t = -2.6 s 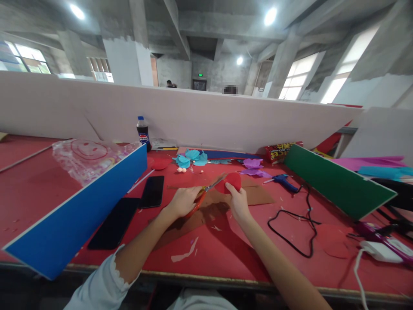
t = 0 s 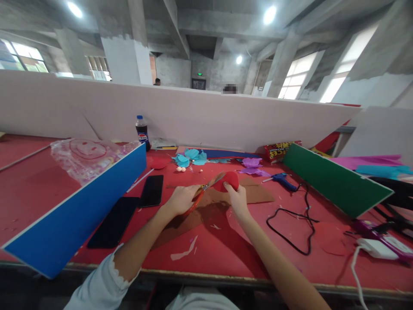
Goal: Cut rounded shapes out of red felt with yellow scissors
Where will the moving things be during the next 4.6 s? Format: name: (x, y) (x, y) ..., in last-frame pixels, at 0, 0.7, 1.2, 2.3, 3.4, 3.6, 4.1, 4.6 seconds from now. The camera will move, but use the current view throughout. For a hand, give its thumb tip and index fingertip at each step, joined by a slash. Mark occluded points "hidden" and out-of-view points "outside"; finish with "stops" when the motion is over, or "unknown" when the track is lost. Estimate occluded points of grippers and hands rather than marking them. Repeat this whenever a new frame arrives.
yellow and red handled scissors: (203, 189) (202, 188) (201, 189) (195, 183) (183, 198) stops
rounded red felt piece: (230, 181) (231, 180) (228, 182) (229, 181) (214, 191) stops
left hand: (197, 198)/(202, 189) (195, 197)/(201, 190) (194, 197)/(201, 188) (190, 191)/(191, 185) (208, 195)/(207, 198) (207, 195)/(203, 199) stops
right hand: (227, 184)/(224, 186) (227, 183)/(226, 186) (224, 184)/(223, 188) (225, 184)/(224, 187) (212, 193)/(214, 198) (212, 193)/(214, 199) (214, 192)/(214, 197) (217, 191)/(215, 195)

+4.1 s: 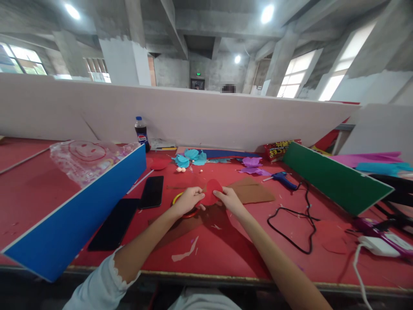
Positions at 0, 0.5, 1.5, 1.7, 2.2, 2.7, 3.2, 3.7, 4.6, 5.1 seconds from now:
yellow and red handled scissors: (183, 198) (183, 198) (193, 198) (195, 198) (195, 196) (182, 179) (194, 186) (195, 189) stops
rounded red felt piece: (212, 191) (212, 191) (219, 185) (220, 184) (222, 183) (224, 181) (226, 180) (224, 182) stops
left hand: (207, 195)/(204, 199) (206, 194)/(203, 198) (207, 200)/(204, 201) (204, 194)/(200, 200) (197, 203)/(190, 199) (190, 182)/(187, 179) (188, 195)/(195, 184) (191, 195)/(198, 189) stops
right hand: (214, 192)/(215, 197) (217, 191)/(215, 195) (223, 186)/(222, 191) (224, 185)/(222, 189) (226, 184)/(222, 187) (227, 182)/(224, 185) (231, 181)/(227, 181) (228, 181)/(224, 180) stops

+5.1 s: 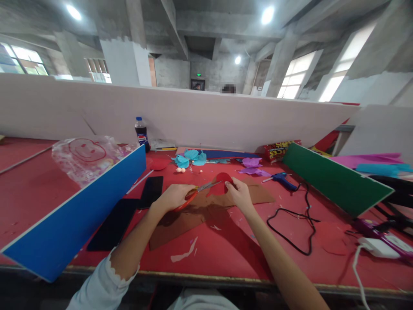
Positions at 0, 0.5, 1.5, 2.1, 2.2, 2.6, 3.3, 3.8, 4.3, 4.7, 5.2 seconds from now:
rounded red felt piece: (223, 183) (223, 183) (227, 186) (217, 191) stops
right hand: (227, 183)/(223, 183) (227, 183)/(223, 184) (233, 182)/(234, 187) (223, 186)/(220, 189) (223, 186)/(220, 189) (221, 185)/(219, 188) stops

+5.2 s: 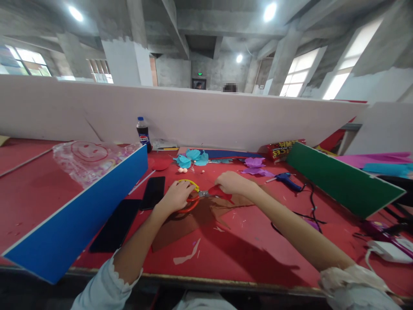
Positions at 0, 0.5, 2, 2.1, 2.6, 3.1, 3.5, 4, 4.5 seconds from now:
yellow and red handled scissors: (197, 195) (198, 195) (199, 197) (199, 196) (191, 191) (190, 192) (186, 193) stops
rounded red felt piece: (217, 191) (216, 192) (216, 192) (216, 191) (223, 183) (212, 194) (209, 193) (210, 198) (210, 208)
left hand: (187, 196)/(197, 190) (191, 198)/(198, 191) (194, 200)/(197, 195) (194, 199)/(199, 194) (192, 201)/(186, 194) (192, 188)/(191, 190) (206, 198)/(203, 200) (203, 204)/(201, 204) (204, 192)/(205, 192)
right hand: (224, 186)/(220, 187) (222, 186)/(218, 188) (221, 185)/(216, 188) (221, 186)/(216, 188) (229, 181)/(229, 186) (214, 193)/(211, 195) (213, 191)/(210, 188) (223, 185)/(222, 189) (227, 183)/(225, 186)

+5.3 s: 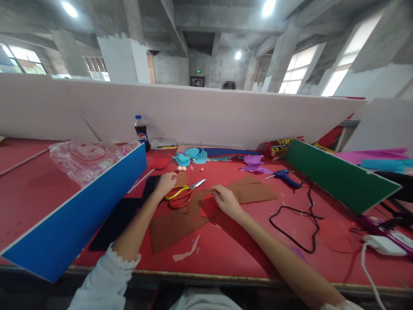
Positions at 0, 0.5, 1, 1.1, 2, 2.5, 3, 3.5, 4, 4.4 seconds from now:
rounded red felt piece: (209, 207) (209, 207) (209, 207) (209, 207) (215, 207) (217, 207) (218, 208) (216, 208) (207, 202) (200, 189)
left hand: (175, 179)/(178, 177) (171, 177)/(171, 173) (191, 185)/(191, 184) (197, 190)/(196, 189) (208, 210)/(215, 202) (211, 213)/(217, 206) (209, 208)/(214, 205) (208, 204)/(212, 201) (204, 197)/(206, 198) (197, 186)/(193, 186)
right hand: (216, 194)/(210, 192) (211, 198)/(210, 195) (219, 193)/(219, 190) (221, 192)/(221, 190) (220, 191)/(219, 190) (219, 191)/(218, 190) (218, 190)/(218, 190) (218, 189)/(218, 191) (220, 190)/(219, 189) (228, 182)/(223, 178)

